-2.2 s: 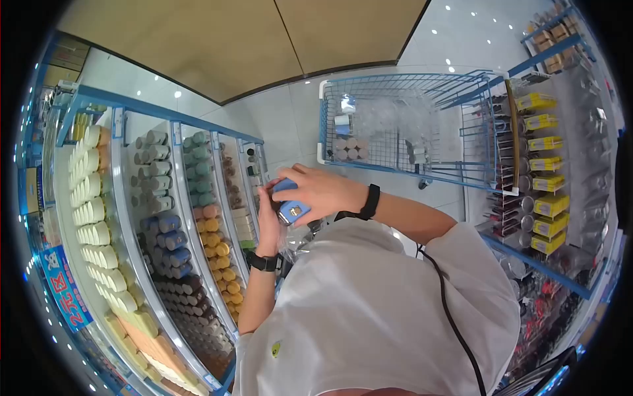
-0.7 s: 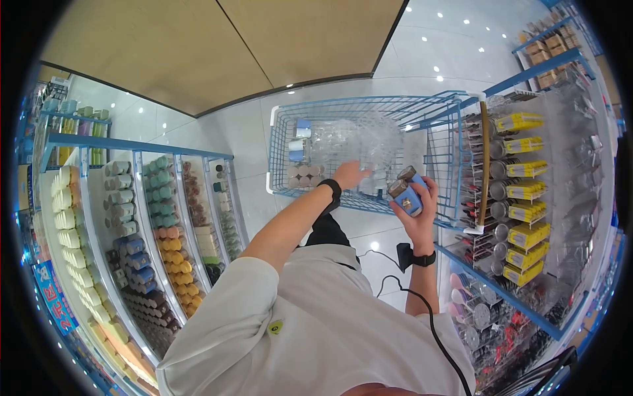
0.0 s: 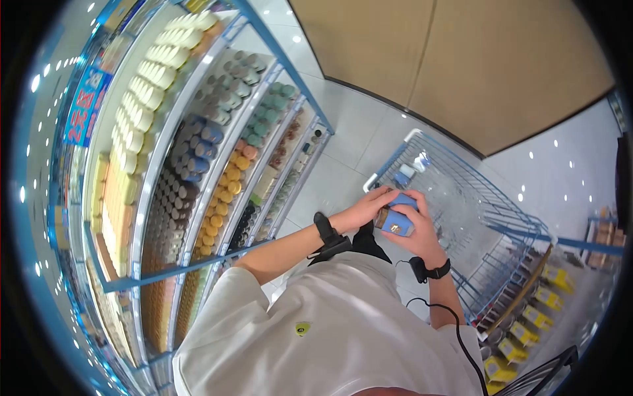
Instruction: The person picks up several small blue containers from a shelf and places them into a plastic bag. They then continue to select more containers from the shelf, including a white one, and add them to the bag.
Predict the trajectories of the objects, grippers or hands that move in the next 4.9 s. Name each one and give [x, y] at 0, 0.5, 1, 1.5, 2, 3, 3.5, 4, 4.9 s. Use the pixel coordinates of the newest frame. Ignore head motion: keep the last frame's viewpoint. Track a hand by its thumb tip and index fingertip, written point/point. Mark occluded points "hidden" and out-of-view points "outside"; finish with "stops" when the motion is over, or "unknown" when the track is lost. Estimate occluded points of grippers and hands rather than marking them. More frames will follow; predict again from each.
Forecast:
blue toothpick holder with bear: [394, 222] [338, 182] [319, 176] [323, 174] [327, 180] [332, 174] [319, 182] [320, 183] [330, 186]
blue toothpick holder with bear: [402, 202] [285, 178] [271, 192] [267, 195] [274, 195] [274, 194] [281, 187] [291, 192] [189, 178]
left hand: [397, 189]/[403, 197] [288, 186]/[288, 172] [269, 185]/[282, 175] [266, 189]/[279, 179] [274, 187]/[284, 175] [282, 188]/[277, 178] [277, 180]/[285, 174] [302, 192]/[302, 180] [198, 175]/[183, 174]
right hand: [387, 235]/[394, 210] [326, 193]/[338, 173] [315, 182]/[322, 169] [333, 161]/[330, 156] [334, 166]/[329, 159] [336, 164]/[334, 152] [311, 189]/[318, 164] [315, 184]/[318, 165] [325, 189]/[329, 171]

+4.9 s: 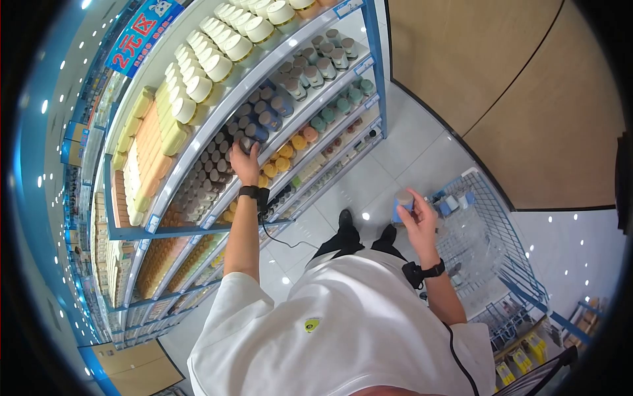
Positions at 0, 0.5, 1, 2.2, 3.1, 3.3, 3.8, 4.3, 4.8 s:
blue toothpick holder with bear: [403, 206] [396, 209] [394, 209] [388, 212] [385, 212] [386, 211] [383, 208] [366, 202] [321, 196]
left hand: [255, 144]/[239, 138] [256, 140]/[240, 132] [256, 139]/[239, 127] [245, 141]/[228, 129] [244, 159]/[224, 138] [238, 151]/[218, 138] [207, 160]/[208, 158] [230, 195]/[227, 194] [242, 169]/[238, 165]
right hand: [398, 208]/[405, 190] [394, 209]/[400, 192] [390, 207]/[397, 192] [384, 211]/[390, 197] [381, 210]/[386, 197] [382, 209]/[387, 196] [379, 207]/[385, 193] [361, 202]/[367, 188] [315, 194]/[321, 179]

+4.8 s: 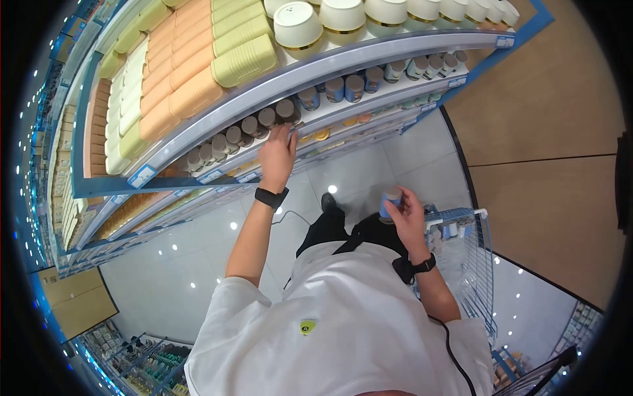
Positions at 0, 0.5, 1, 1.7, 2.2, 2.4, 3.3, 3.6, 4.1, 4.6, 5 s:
blue toothpick holder with bear: [390, 205] [387, 171] [391, 160] [355, 155] hidden hidden hidden hidden hidden [323, 124] [363, 130]
small gold bear sticker: [292, 128] [299, 122] [293, 125] [319, 139] [308, 140] [303, 141] [294, 120] [291, 121] hidden hidden hidden
left hand: [295, 133]/[289, 125] [300, 131]/[298, 125] [292, 132]/[291, 126] [314, 147]/[311, 137] [306, 146]/[305, 139] [305, 145]/[303, 139] [284, 127]/[282, 107] [286, 127]/[282, 106] [289, 124]/[283, 108] stops
right hand: [386, 202]/[393, 186] [383, 172]/[389, 156] [387, 160]/[392, 143] [333, 138]/[331, 137] [313, 141]/[314, 134] [307, 141]/[309, 135] [296, 124]/[297, 120] [293, 122]/[294, 118] [293, 120]/[295, 116] [306, 124]/[311, 117] [344, 124]/[348, 121]

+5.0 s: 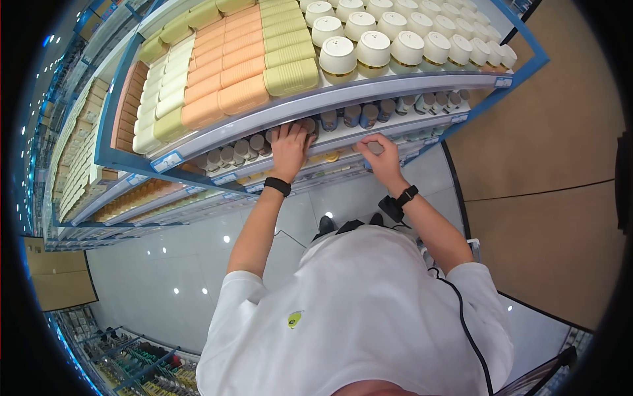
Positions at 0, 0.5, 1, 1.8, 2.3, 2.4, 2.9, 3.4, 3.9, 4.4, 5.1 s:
blue toothpick holder with bear: [374, 152] [383, 165] [384, 170] [400, 143] [374, 109] [367, 103] [343, 65] [316, 52] [310, 63] [303, 66] [304, 67]
left hand: [313, 138]/[306, 124] [313, 138]/[306, 125] [313, 148]/[302, 127] [341, 170]/[341, 151] [350, 155]/[350, 134] [350, 153]/[349, 132] [354, 160]/[348, 138] [354, 165]/[348, 139] [356, 169]/[349, 139] stops
right hand: [359, 146]/[362, 143] [372, 152]/[376, 149] [402, 155]/[392, 149] [397, 140]/[401, 124] [369, 97]/[368, 90] [364, 90]/[364, 84] [339, 53]/[347, 51] [312, 51]/[314, 38] [309, 61]/[309, 51] [303, 66]/[303, 57] [315, 84]/[324, 72]

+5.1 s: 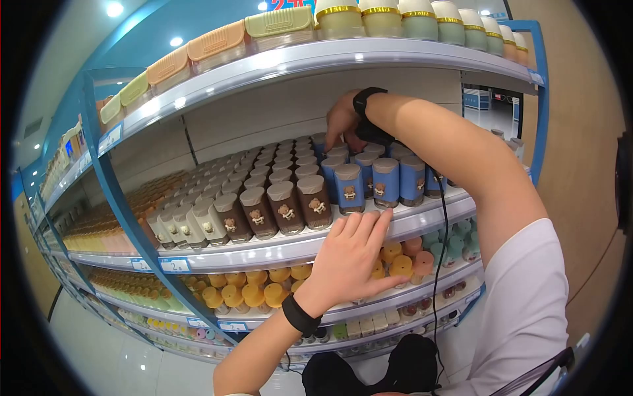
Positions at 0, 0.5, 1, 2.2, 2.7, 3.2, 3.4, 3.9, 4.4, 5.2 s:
blue toothpick holder with bear: [341, 147] [346, 134] [339, 141] [340, 142] [340, 142] [340, 142] [340, 142] hidden hidden hidden
blue toothpick holder with bear: [337, 155] [337, 155] [337, 155] [337, 155] [337, 155] [337, 155] [337, 155] [339, 153] [328, 147] [324, 149]
right hand: [331, 152]/[345, 147] [343, 130]/[345, 125] [341, 144]/[335, 135] [327, 151]/[319, 134] [325, 150]/[317, 138] [326, 151]/[314, 133] [320, 140]/[320, 125] [324, 160]/[341, 156] [320, 144]/[328, 135] [331, 157]/[325, 140]

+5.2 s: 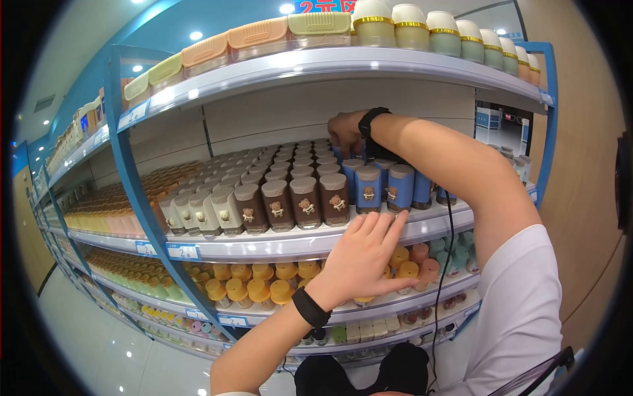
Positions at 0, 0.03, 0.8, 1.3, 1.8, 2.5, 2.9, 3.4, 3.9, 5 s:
blue toothpick holder with bear: [368, 189] [368, 189] [368, 189] [368, 189] [368, 189] [367, 189] [352, 175] [352, 175] [352, 174] hidden
blue toothpick holder with bear: [351, 176] [351, 176] [352, 177] [351, 162] [346, 164] hidden hidden hidden hidden hidden
blue toothpick holder with bear: [400, 187] [400, 187] [400, 187] [400, 187] [400, 187] [400, 187] [400, 187] [400, 187] [399, 190] [355, 183]
right hand: [349, 160]/[343, 143] [349, 160]/[344, 144] [347, 170]/[353, 166] [341, 156]/[351, 149] [346, 166]/[343, 151] [368, 189]/[363, 165] [355, 175]/[347, 153] [350, 172]/[349, 151] [391, 189]/[403, 163] [359, 177]/[350, 157]

